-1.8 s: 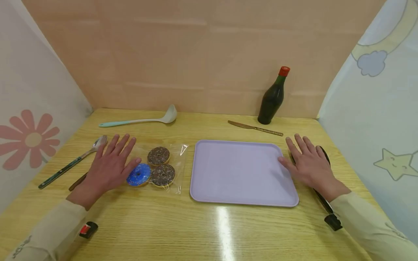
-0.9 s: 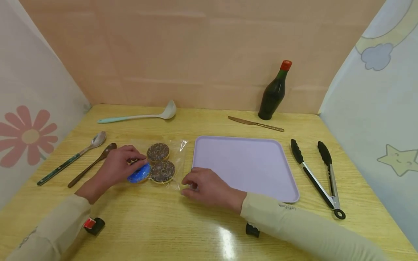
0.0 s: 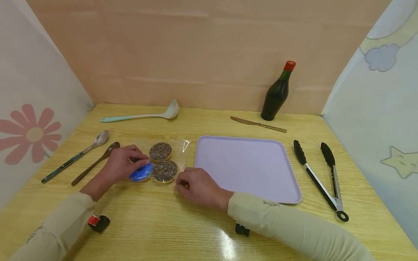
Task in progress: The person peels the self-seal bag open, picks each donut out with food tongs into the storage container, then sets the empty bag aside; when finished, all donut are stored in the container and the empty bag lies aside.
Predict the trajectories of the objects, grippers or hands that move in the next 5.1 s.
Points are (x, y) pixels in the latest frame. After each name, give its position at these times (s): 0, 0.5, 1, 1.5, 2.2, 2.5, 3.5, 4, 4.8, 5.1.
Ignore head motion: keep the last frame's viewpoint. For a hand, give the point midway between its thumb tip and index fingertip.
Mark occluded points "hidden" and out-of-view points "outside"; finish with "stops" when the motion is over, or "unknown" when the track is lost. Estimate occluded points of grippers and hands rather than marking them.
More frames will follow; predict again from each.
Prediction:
right hand: (178, 190) (184, 187) (190, 187) (194, 185) (189, 178) (196, 179) (185, 169) (191, 168) (197, 167) (191, 161)

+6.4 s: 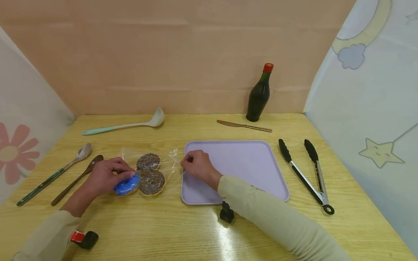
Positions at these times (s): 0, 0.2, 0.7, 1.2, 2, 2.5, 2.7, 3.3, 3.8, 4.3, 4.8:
right hand: (184, 165) (186, 166) (184, 163) (173, 160) (184, 158) (189, 157) (189, 157) (182, 168) (182, 174) stops

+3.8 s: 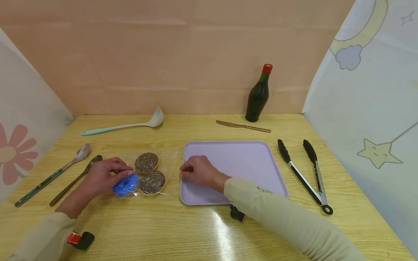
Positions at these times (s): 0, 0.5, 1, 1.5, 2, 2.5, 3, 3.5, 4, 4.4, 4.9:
left hand: (132, 174) (131, 171) (133, 173) (138, 174) (137, 171) (132, 169) (127, 167) stops
right hand: (181, 175) (181, 176) (181, 176) (180, 176) (180, 176) (181, 176) (180, 177) (181, 177) (211, 181) (261, 182) (319, 172)

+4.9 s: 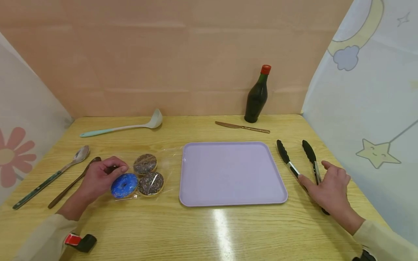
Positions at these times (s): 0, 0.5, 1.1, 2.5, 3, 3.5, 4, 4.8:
black and steel food tongs: (305, 174) (306, 174) (292, 165) (204, 173) (198, 175) (193, 177) (190, 178) (197, 176)
right hand: (318, 173) (313, 180) (301, 174) (218, 174) (212, 174) (208, 175) (207, 175) (214, 176)

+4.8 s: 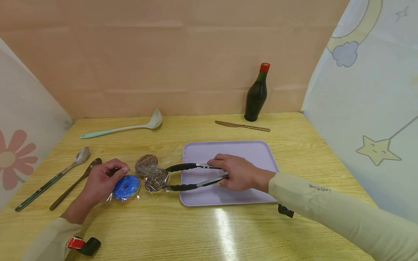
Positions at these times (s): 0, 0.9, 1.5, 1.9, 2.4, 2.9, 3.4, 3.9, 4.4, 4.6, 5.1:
black and steel food tongs: (198, 175) (196, 176) (208, 172) (224, 166) (233, 161) (235, 161) (221, 167) (199, 172) (182, 173) stops
chocolate sprinkle donut: (157, 181) (157, 182) (168, 171) (187, 161) (199, 154) stops
right hand: (215, 175) (213, 175) (224, 175) (241, 170) (250, 165) (251, 166) (237, 173) (214, 177) (199, 177) (197, 177) (195, 179)

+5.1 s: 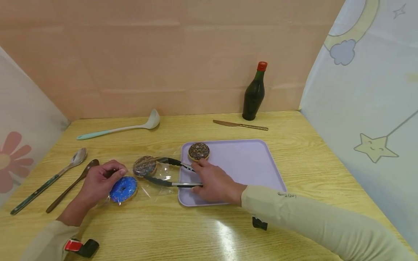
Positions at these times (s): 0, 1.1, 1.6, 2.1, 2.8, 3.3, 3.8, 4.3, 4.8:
black and steel food tongs: (178, 175) (206, 181) (236, 182) (256, 176) (260, 167) (258, 166) (223, 174) (196, 173) (177, 180)
chocolate sprinkle donut: (144, 167) (167, 170) (200, 168) (221, 158) (228, 150) stops
right hand: (193, 179) (222, 188) (255, 192) (274, 186) (278, 177) (276, 176) (241, 181) (212, 177) (193, 180)

